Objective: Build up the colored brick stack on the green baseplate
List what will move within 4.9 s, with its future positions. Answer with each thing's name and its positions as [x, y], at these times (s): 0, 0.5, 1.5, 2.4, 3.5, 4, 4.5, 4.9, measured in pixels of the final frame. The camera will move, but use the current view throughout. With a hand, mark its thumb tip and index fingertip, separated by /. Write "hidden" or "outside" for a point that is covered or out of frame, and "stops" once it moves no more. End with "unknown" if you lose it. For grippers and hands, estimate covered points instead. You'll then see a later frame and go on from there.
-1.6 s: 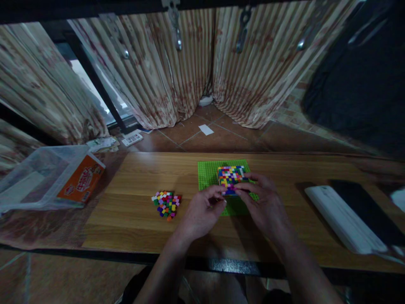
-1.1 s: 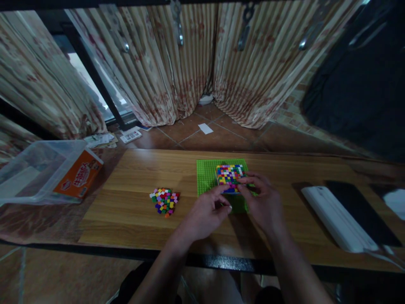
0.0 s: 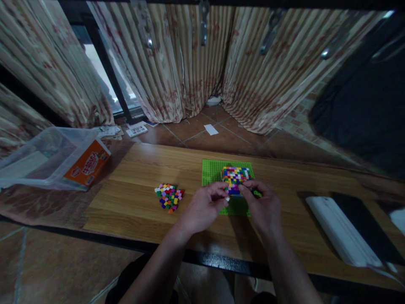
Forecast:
small white brick: [227, 199] [226, 196] [236, 187] hidden hidden hidden hidden hidden
left hand: [228, 202]/[232, 189] [229, 198]/[230, 184] [224, 193]/[226, 189] [219, 193]/[221, 188] [165, 166]/[167, 163] [175, 169]/[174, 166] [204, 182]/[206, 181] [226, 196]/[230, 190]
right hand: [242, 185]/[243, 186] [230, 198]/[224, 193] [240, 188]/[237, 190] [238, 185]/[240, 187] [170, 214]/[169, 213] [177, 206]/[173, 206] [234, 188]/[230, 183] [235, 189]/[232, 189]

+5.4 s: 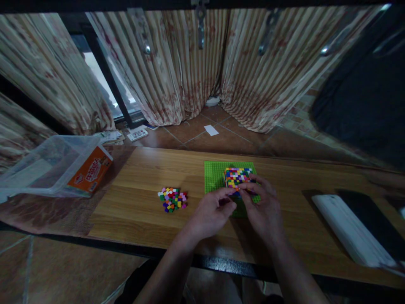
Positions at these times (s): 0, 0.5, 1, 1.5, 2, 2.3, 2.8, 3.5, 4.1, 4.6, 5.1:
left hand: [236, 205]/[243, 194] [238, 205]/[245, 193] [239, 209]/[245, 193] [241, 212]/[246, 194] [241, 212]/[246, 193] [241, 214]/[245, 193] [196, 175]/[201, 170] [176, 172]/[177, 170] [222, 193]/[226, 192] [230, 202]/[237, 194] [231, 203]/[238, 192]
right hand: [242, 189]/[239, 189] [242, 188]/[239, 187] [242, 188]/[239, 187] [241, 189]/[240, 187] [241, 188]/[239, 186] [240, 188]/[239, 186] [221, 200]/[216, 196] [189, 207]/[185, 209] [234, 190]/[234, 190] [236, 189]/[235, 188] [239, 187]/[238, 187]

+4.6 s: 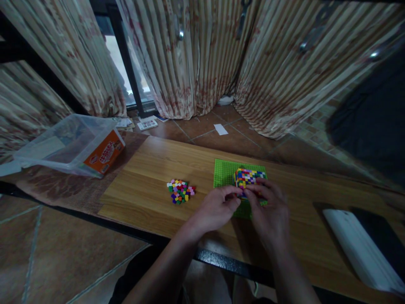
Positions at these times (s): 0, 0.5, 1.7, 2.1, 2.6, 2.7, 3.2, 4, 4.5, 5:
small pink brick: hidden hidden hidden hidden hidden hidden [209, 199] [239, 193] [241, 190] [242, 189]
left hand: [239, 202]/[246, 196] [241, 203]/[248, 193] [233, 192]/[239, 185] [197, 164]/[199, 161] [184, 162]/[185, 160] [184, 162]/[186, 160] [196, 169]/[199, 167] [238, 199]/[245, 192] [239, 208]/[242, 190] [239, 213]/[240, 189]
right hand: [247, 190]/[246, 189] [250, 189]/[248, 188] [254, 189]/[253, 188] [223, 197]/[218, 196] [193, 197]/[188, 193] [192, 196]/[187, 194] [211, 199]/[204, 196] [244, 191]/[240, 190] [246, 189]/[244, 188] [246, 188]/[244, 188]

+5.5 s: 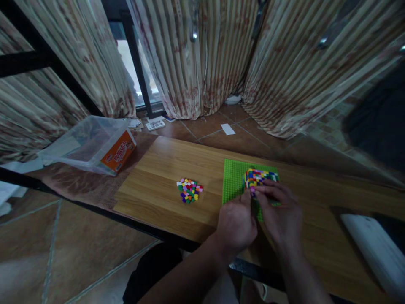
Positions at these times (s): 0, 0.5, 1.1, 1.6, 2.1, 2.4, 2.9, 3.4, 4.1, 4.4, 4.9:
small pink brick: [197, 187] [197, 187] [197, 187] [208, 188] [226, 192] [240, 195] [247, 197] [249, 195] [250, 196] [251, 197] [253, 200]
small red brick: [201, 189] [201, 189] [201, 189] [206, 190] [232, 186] [242, 193] [298, 194] [285, 199] [278, 195] stops
left hand: [251, 213]/[250, 191] [246, 201]/[250, 195] [188, 162]/[188, 159] [200, 167]/[201, 166] [233, 189]/[236, 189] [247, 198]/[243, 197] [250, 194]/[245, 193] [250, 193]/[246, 194] [252, 194]/[248, 194] [252, 195]/[248, 195] [256, 199]/[253, 198]
right hand: [258, 189]/[255, 190] [254, 190]/[253, 190] [208, 195]/[206, 185] [210, 190]/[207, 187] [235, 191]/[231, 185] [241, 194]/[240, 195] [301, 193]/[291, 191] [286, 200]/[283, 199] [279, 198]/[279, 196] stops

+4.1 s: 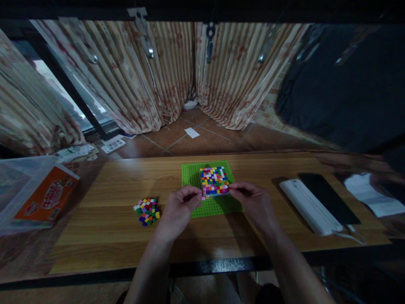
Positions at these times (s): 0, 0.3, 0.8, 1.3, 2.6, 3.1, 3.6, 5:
small red brick: [228, 187] [228, 188] [227, 191] [214, 191] [224, 191] [228, 189] [228, 190] [229, 182]
left hand: [204, 196]/[203, 196] [204, 196]/[203, 197] [208, 199]/[207, 199] [211, 199]/[211, 197] [202, 194]/[206, 194] [201, 194]/[205, 194] [203, 196]/[204, 195] [211, 202]/[214, 199]
right hand: [229, 190]/[230, 188] [228, 191]/[232, 188] [227, 189]/[231, 188] [217, 196]/[216, 195] [227, 191]/[224, 190] [227, 189]/[227, 189] [227, 188]/[226, 189] [234, 190]/[227, 183]

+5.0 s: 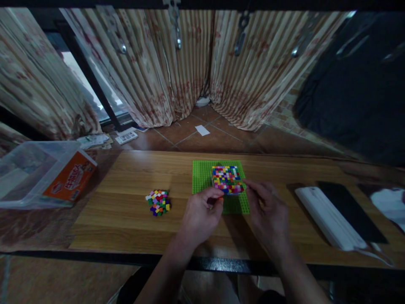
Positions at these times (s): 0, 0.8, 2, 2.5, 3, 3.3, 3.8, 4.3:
left hand: [223, 201]/[226, 198] [230, 209]/[235, 195] [240, 213]/[241, 198] [240, 212]/[241, 196] [235, 213]/[240, 190] [240, 220]/[236, 190] [245, 224]/[233, 190] [245, 223]/[234, 190]
right hand: [249, 191]/[241, 183] [238, 188]/[234, 187] [236, 193]/[234, 192] [239, 191]/[236, 191] stops

